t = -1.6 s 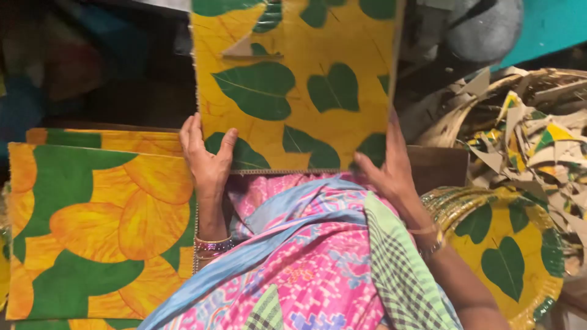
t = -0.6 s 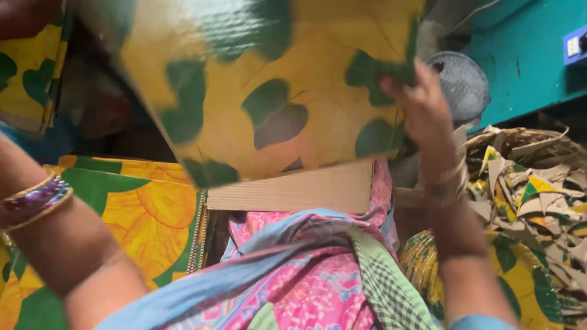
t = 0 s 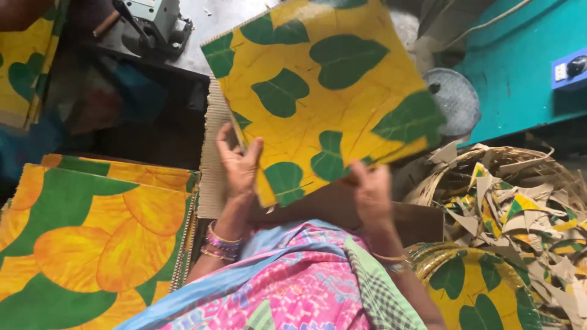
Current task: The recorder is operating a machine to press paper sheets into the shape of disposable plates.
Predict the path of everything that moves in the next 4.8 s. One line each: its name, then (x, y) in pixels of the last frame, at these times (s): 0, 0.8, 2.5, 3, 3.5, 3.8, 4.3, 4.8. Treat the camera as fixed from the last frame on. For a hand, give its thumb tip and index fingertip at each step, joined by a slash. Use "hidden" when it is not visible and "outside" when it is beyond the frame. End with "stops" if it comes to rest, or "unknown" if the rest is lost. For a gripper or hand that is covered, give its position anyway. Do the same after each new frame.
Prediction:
yellow leaf-print paper sheet: (321, 96) (337, 125) (227, 23) outside outside outside outside outside
left hand: (259, 140)/(234, 123) (216, 140)/(213, 149) (153, 89)/(152, 83) outside outside outside outside outside
right hand: (358, 162)/(361, 164) (477, 157)/(468, 156) unknown

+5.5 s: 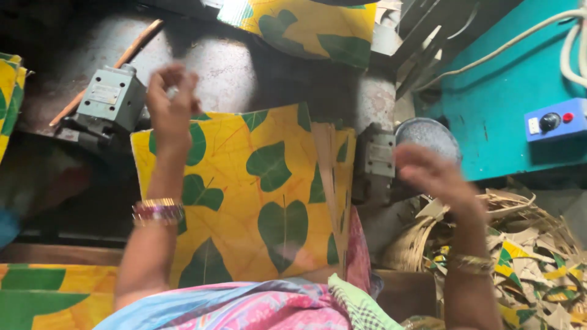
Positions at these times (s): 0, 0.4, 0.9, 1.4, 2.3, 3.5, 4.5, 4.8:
black press control lever: (404, 199) (402, 191) (401, 201) (397, 195) (393, 190) (394, 151) (407, 167) (407, 173)
left hand: (197, 76)/(187, 71) (296, 196)/(291, 188) (310, 260)/(306, 253) (321, 280)/(317, 275) (317, 278)/(314, 274) (312, 281)/(309, 277) (315, 296)/(309, 281) (315, 302)/(312, 280)
right hand: (404, 164)/(401, 146) (395, 192)/(393, 191) (397, 200)/(396, 198) (391, 195)/(388, 193) (387, 191)/(384, 190) (386, 143)/(390, 142) (404, 161)/(411, 151) (400, 164)/(409, 153)

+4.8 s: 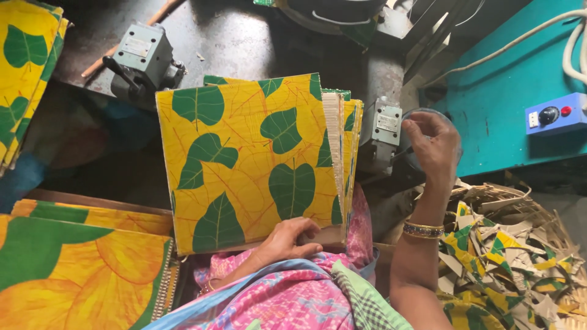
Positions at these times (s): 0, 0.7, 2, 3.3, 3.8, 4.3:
black press control lever: (411, 142) (413, 141) (417, 137) (415, 117) (419, 112) (417, 112)
left hand: (318, 248)/(315, 231) (325, 257)/(322, 237) (328, 256)/(326, 243) (332, 259)/(331, 242) (345, 182)/(343, 166) (368, 72)/(357, 38)
right hand: (405, 123)/(414, 116) (403, 119)/(410, 113) (404, 119)/(410, 117) (406, 98)/(412, 100) (408, 98)/(413, 101) (404, 100)/(408, 103)

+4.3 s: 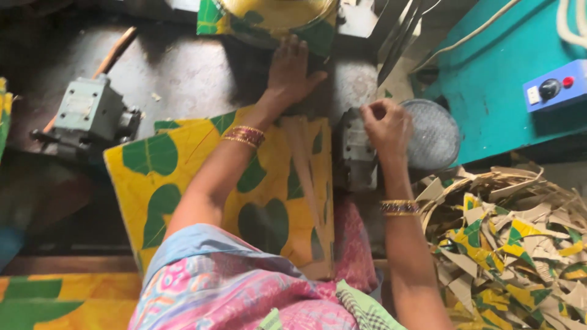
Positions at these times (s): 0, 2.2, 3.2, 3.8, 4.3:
yellow leaf-print paper sheet: (220, 197) (230, 184) (247, 213) (270, 71) (257, 27)
stack of cardboard-backed leaf-print sheets: (252, 202) (258, 181) (253, 208) (217, 210) (217, 210)
black press control lever: (379, 119) (376, 168) stops
left hand: (323, 75)/(302, 40) (165, 224)/(142, 211) (170, 260)/(156, 246) (204, 234)/(198, 208) (211, 217)/(204, 199)
right hand: (364, 105)/(370, 107) (532, 304)/(529, 286) (335, 278)/(328, 254) (368, 109)/(363, 82) (321, 35)/(323, 27)

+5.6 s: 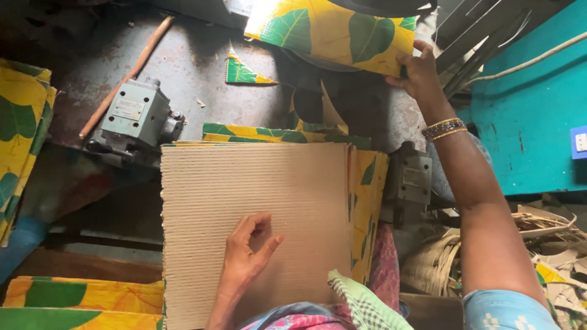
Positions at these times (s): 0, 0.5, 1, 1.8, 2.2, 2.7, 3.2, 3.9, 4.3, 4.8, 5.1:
yellow leaf-print paper sheet: (330, 32) (361, 42) stops
black press control lever: (445, 218) (445, 218) (444, 209) (446, 241) (439, 236) (437, 226) (434, 223) (429, 214) (429, 201) (428, 196) (429, 190)
left hand: (281, 237)/(268, 215) (285, 248)/(273, 224) (330, 312)/(322, 278) outside/(355, 313) outside/(357, 320) outside/(354, 318) outside/(353, 318) outside/(348, 313) outside/(344, 311) outside/(343, 308) outside/(341, 303)
right hand: (399, 54)/(413, 41) (454, 55)/(478, 40) (443, 191)/(432, 195) (448, 234)/(439, 239) (447, 232)/(438, 238) (444, 230)/(434, 235) (442, 229)/(433, 235) (439, 226)/(429, 230) (435, 220)/(427, 229) (434, 218)/(426, 225) (435, 215)/(426, 218)

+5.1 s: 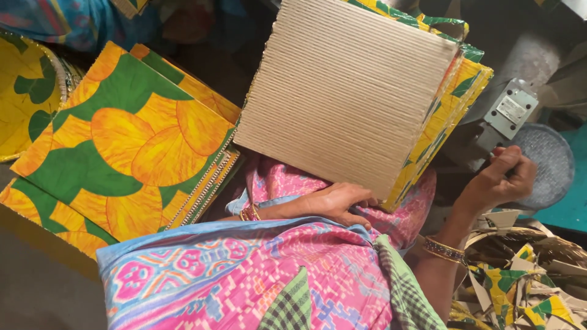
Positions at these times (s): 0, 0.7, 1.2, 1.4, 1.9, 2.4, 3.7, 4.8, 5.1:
black press control lever: (500, 158) (520, 163) (520, 163) (520, 163) (553, 148) (560, 147) (538, 155) (543, 142) (534, 154)
left hand: (367, 228)/(373, 204) (361, 217)/(365, 191) (353, 164)/(352, 139) (373, 186)/(374, 164) (394, 179)/(395, 160) outside outside outside (545, 74)/(561, 29)
right hand: (515, 153)/(501, 157) (539, 169)/(556, 166) (481, 194)/(491, 191) (562, 193)/(571, 192) (571, 123)/(585, 123) (577, 121)/(586, 122) (569, 125)/(567, 127) (565, 129)/(571, 128) (571, 136)/(577, 136)

